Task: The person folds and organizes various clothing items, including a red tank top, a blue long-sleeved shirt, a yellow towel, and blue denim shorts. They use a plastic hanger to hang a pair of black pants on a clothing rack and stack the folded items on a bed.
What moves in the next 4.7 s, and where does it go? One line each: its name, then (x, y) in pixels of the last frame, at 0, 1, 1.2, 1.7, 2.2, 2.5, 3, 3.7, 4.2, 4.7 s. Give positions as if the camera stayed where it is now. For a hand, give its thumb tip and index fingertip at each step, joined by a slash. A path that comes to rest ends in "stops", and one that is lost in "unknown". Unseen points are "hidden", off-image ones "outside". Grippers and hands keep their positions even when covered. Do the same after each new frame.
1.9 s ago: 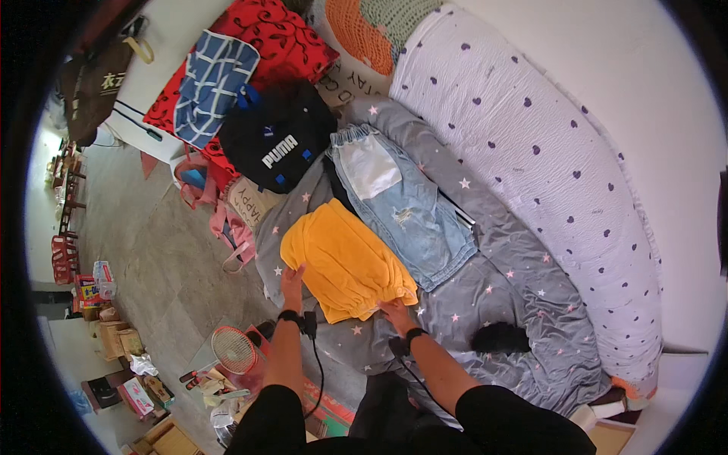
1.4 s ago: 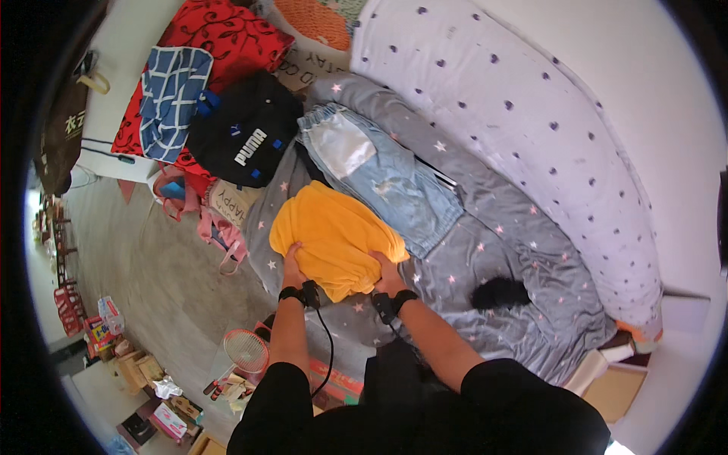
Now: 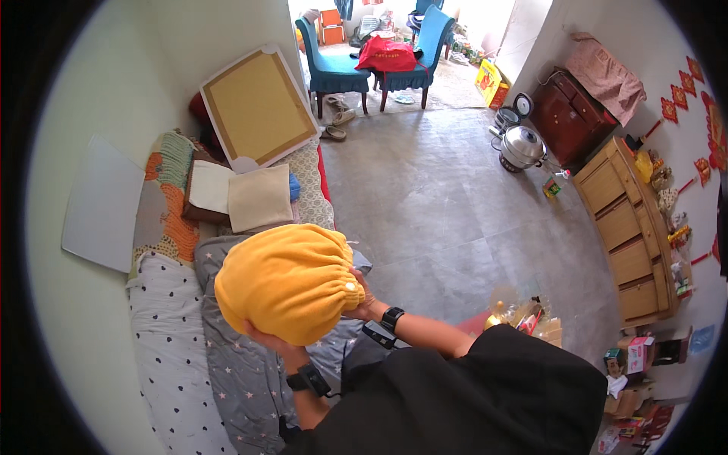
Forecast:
folded yellow fleece garment: (287, 282) (244, 183) (251, 208) stops
small black garment: (300, 442) (300, 442) (300, 442) (300, 442) (300, 442) (300, 442) (300, 442) (302, 439) (292, 433) (285, 329)
left hand: (248, 320)/(258, 293) (233, 194)/(235, 192) (265, 215)/(269, 215) (292, 278)/(293, 275) (386, 363)/(384, 360) (396, 382)/(393, 380) (366, 426)/(361, 423) (320, 448)/(327, 447) (298, 438)/(297, 437) (273, 339)/(266, 334)
right hand: (351, 264)/(326, 269) (249, 130)/(248, 138) (268, 147)/(272, 149) (276, 197)/(280, 200) (309, 304)/(315, 302) (308, 347)/(312, 345) (295, 381)/(298, 378) (291, 436)/(288, 426) (279, 414)/(282, 409) (280, 306)/(282, 305)

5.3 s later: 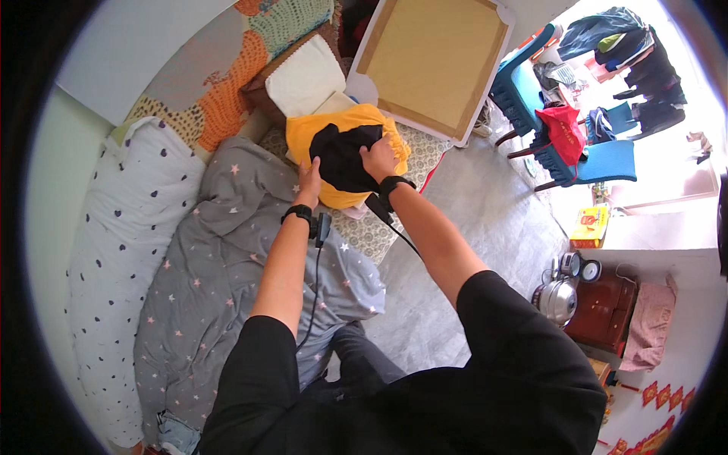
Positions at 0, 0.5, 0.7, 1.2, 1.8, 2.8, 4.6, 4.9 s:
small black garment: (345, 156) (357, 145) stops
stack of folded jeans and dark pants: (177, 433) (177, 433) (177, 433) (177, 433) (177, 433) (177, 433) (197, 435) (209, 433)
left hand: (317, 156)/(303, 159) (296, 288)/(299, 291) (282, 351)/(286, 351) (283, 418)/(285, 415) (260, 442)/(259, 438) (205, 444)/(207, 441) (204, 441)/(210, 438) (218, 448)/(222, 445)
right hand: (367, 144)/(388, 134) (355, 241)/(362, 224) (355, 295)/(356, 276) (298, 296)/(297, 292) (232, 415)/(226, 407) (193, 409)/(191, 400) (191, 430)/(195, 423) (215, 423)/(218, 415)

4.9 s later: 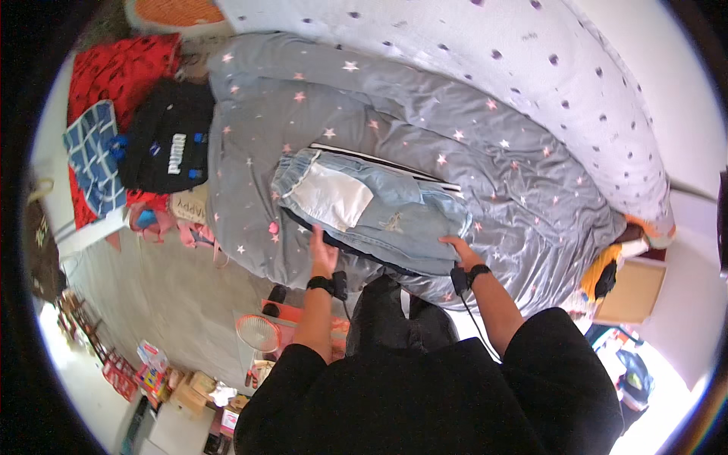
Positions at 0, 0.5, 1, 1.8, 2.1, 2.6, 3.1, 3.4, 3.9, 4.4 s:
stack of folded jeans and dark pants: (373, 213) (366, 202) (479, 275) (581, 325) (604, 314) (609, 274) stops
left hand: (314, 221)/(322, 224) (290, 182)/(294, 184) (415, 251)/(416, 242) (598, 293)/(592, 287) (611, 289)/(608, 284) (613, 270)/(607, 261) (590, 309)/(585, 305) (550, 343)/(548, 339) (531, 355)/(530, 352) (540, 321)/(537, 320)
right hand: (443, 239)/(442, 235) (440, 216)/(443, 216) (522, 300)/(523, 291) (581, 356)/(583, 352) (610, 338)/(611, 334) (609, 299)/(611, 295) (597, 309)/(595, 308) (590, 311)/(588, 310) (576, 329)/(574, 327) (564, 309)/(563, 304)

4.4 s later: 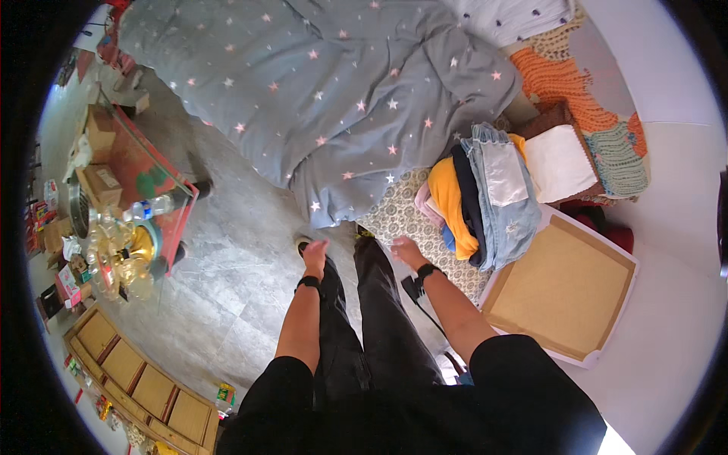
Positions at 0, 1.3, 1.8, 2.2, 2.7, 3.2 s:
grey star-patterned quilt: (324, 80) (291, 66) (248, 47) (240, 46) (255, 40) (288, 35)
left hand: (325, 240)/(324, 241) (368, 234)/(342, 223) (257, 221)/(290, 202) (255, 207)/(253, 202) (272, 191)/(267, 188) (259, 201)/(263, 194)
right hand: (387, 242)/(390, 237) (372, 201)/(354, 203) (368, 225)/(361, 221) (371, 233)/(363, 231) (352, 236)/(330, 237) (318, 249)/(314, 232)

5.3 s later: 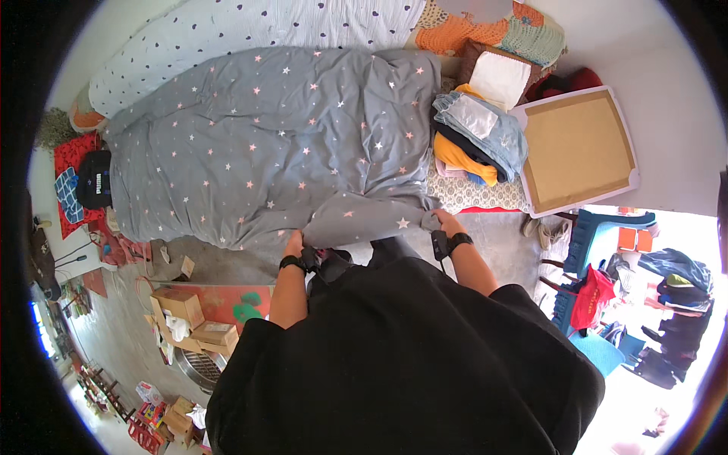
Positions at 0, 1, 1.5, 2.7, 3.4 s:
grey star-patterned quilt: (273, 142) (200, 149) (153, 180) stops
left hand: (298, 225)/(311, 229) (257, 197)/(261, 197) (228, 265)/(233, 266) (229, 306)/(238, 305) (222, 323)/(225, 317)
right hand: (427, 224)/(423, 211) (377, 139)/(378, 140) (283, 172)/(286, 175) (316, 200)/(322, 201) (317, 202)/(322, 201)

